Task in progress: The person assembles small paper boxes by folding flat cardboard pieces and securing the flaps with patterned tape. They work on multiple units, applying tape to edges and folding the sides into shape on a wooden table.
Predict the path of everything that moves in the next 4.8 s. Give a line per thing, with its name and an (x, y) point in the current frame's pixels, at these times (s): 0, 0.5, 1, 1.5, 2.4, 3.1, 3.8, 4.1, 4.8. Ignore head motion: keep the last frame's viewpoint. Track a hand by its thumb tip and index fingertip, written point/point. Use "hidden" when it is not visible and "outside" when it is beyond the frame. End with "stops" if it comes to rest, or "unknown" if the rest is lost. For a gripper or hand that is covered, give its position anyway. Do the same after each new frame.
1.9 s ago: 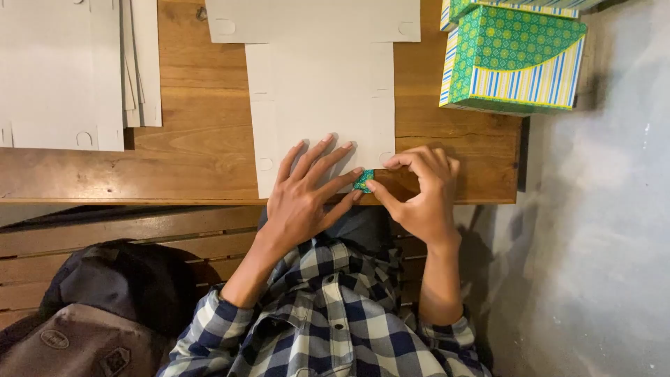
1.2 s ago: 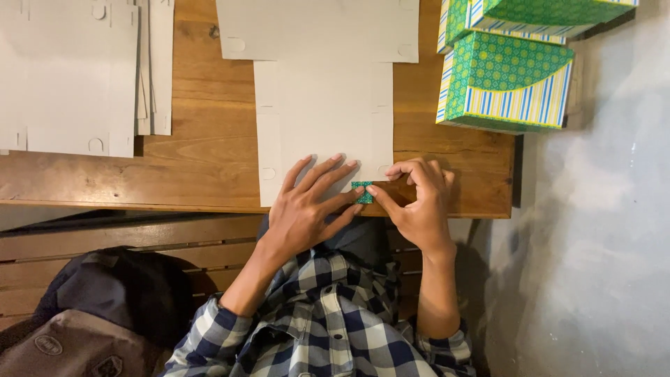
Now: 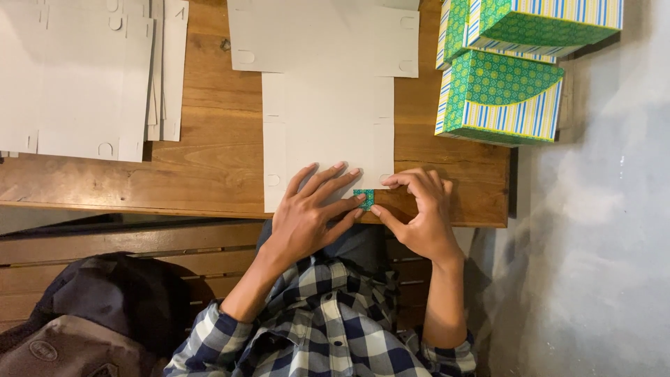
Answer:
flat white cardboard box blank with green patterned underside: (328, 88) (328, 88) (328, 89) (327, 89) (322, 91) (303, 89) (312, 86) (317, 85) (319, 86)
left hand: (361, 210)/(360, 205) (361, 211)/(360, 205) (360, 211)/(359, 206) (360, 211)/(358, 205) (297, 205)/(282, 184) (284, 232)/(263, 206) (283, 212)/(285, 202) (287, 196)/(278, 184) (287, 208)/(288, 168)
right hand: (373, 207)/(383, 185) (375, 191)/(386, 179) (375, 193)/(383, 178) (371, 208)/(380, 178) (373, 197)/(369, 184) (281, 199)/(290, 203) (296, 191)/(302, 189) (297, 192)/(299, 189) (299, 196)/(296, 182)

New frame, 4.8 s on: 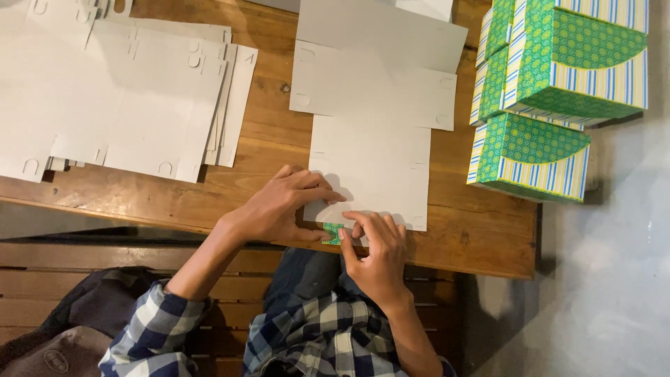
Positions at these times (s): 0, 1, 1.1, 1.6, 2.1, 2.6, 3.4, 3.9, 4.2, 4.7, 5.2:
left hand: (328, 240)/(334, 202) (326, 226)/(334, 205) (324, 227)/(333, 205) (323, 245)/(337, 204) (326, 232)/(335, 206) (323, 249)/(334, 214) (314, 237)/(319, 221) (331, 215)/(320, 205) (331, 214)/(352, 181) (394, 252)/(407, 221) (395, 255)/(400, 223)
right hand: (342, 229)/(341, 216) (341, 228)/(340, 215) (341, 228)/(340, 215) (341, 228)/(341, 216) (341, 228)/(340, 216) (354, 235)/(345, 220) (418, 236)/(417, 224) (415, 218)/(427, 219) (412, 213)/(425, 219) (445, 208)/(437, 230) (428, 217)/(417, 221)

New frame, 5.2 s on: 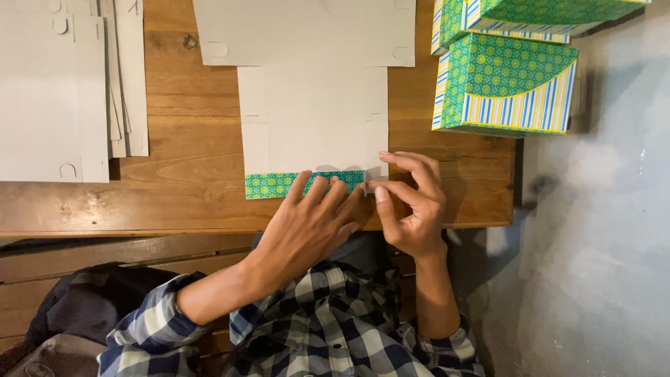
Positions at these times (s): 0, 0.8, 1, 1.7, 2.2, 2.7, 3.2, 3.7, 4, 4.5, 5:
left hand: (354, 227)/(355, 191) (350, 222)/(345, 188) (351, 204)/(343, 186) stops
right hand: (377, 186)/(368, 190) (365, 184)/(380, 127) (363, 186)/(379, 129) (365, 177)/(383, 128) (366, 174)/(386, 125) (364, 197)/(386, 127) (368, 190)/(387, 125) (370, 178)/(390, 123) (368, 174)/(389, 124) (366, 192)/(385, 126) (366, 188)/(384, 127)

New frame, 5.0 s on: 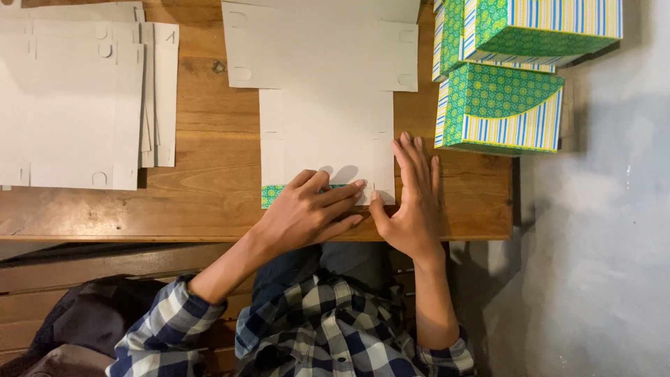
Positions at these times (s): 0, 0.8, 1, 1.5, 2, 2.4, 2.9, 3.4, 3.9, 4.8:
flat white cardboard box blank with green patterned underside: (327, 103) (316, 105) (312, 106) (309, 104) (313, 105) stops
left hand: (360, 216)/(354, 201) (275, 212)/(263, 189) (274, 214)/(261, 183) (278, 226)/(267, 201) (286, 219)/(283, 202) (283, 193)/(276, 169) (279, 192)/(281, 166) (279, 207)/(277, 167) (278, 195)/(277, 165) (281, 208)/(278, 163)
right hand: (374, 199)/(391, 143) (308, 204)/(294, 202) (290, 200)/(290, 202) (287, 195)/(292, 198) (295, 191)/(294, 172) stops

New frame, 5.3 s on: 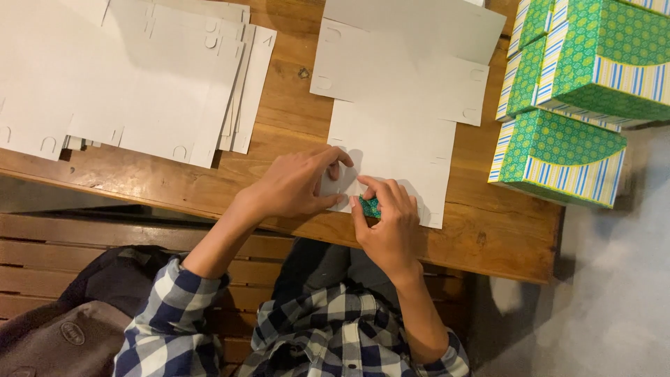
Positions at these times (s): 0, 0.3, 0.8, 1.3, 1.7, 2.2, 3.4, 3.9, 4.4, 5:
flat white cardboard box blank with green patterned underside: (394, 121) (395, 123) (396, 120) (396, 126) (390, 126) (395, 134) stops
left hand: (337, 201)/(345, 165) (338, 210)/(344, 169) (350, 224)/(338, 196) (324, 219)/(338, 225) (334, 209)/(347, 198) (349, 224)/(345, 230) (426, 215)/(431, 188) (431, 218)/(430, 198) (428, 229)/(421, 211) (423, 223)/(418, 210)
right hand: (354, 198)/(357, 182) (354, 198)/(356, 183) (415, 220)/(434, 202) (439, 230)/(429, 231) (437, 224)/(437, 200) (450, 224)/(436, 226) (456, 212)/(452, 200) (457, 216)/(452, 203) (459, 218)/(456, 205) (451, 233)/(453, 203)

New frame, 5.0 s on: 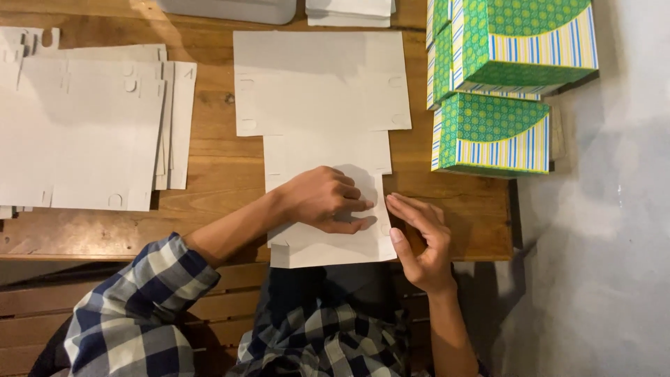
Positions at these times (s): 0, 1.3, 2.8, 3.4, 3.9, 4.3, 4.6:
left hand: (369, 224)/(365, 212) (363, 228)/(360, 202) (367, 214)/(356, 207) (366, 212)/(353, 205) stops
right hand: (392, 230)/(390, 200) (382, 213)/(378, 194) (376, 201)/(382, 192) (370, 188)/(386, 181) (373, 210)/(384, 181) (372, 232)/(382, 187) (373, 202)/(392, 182)

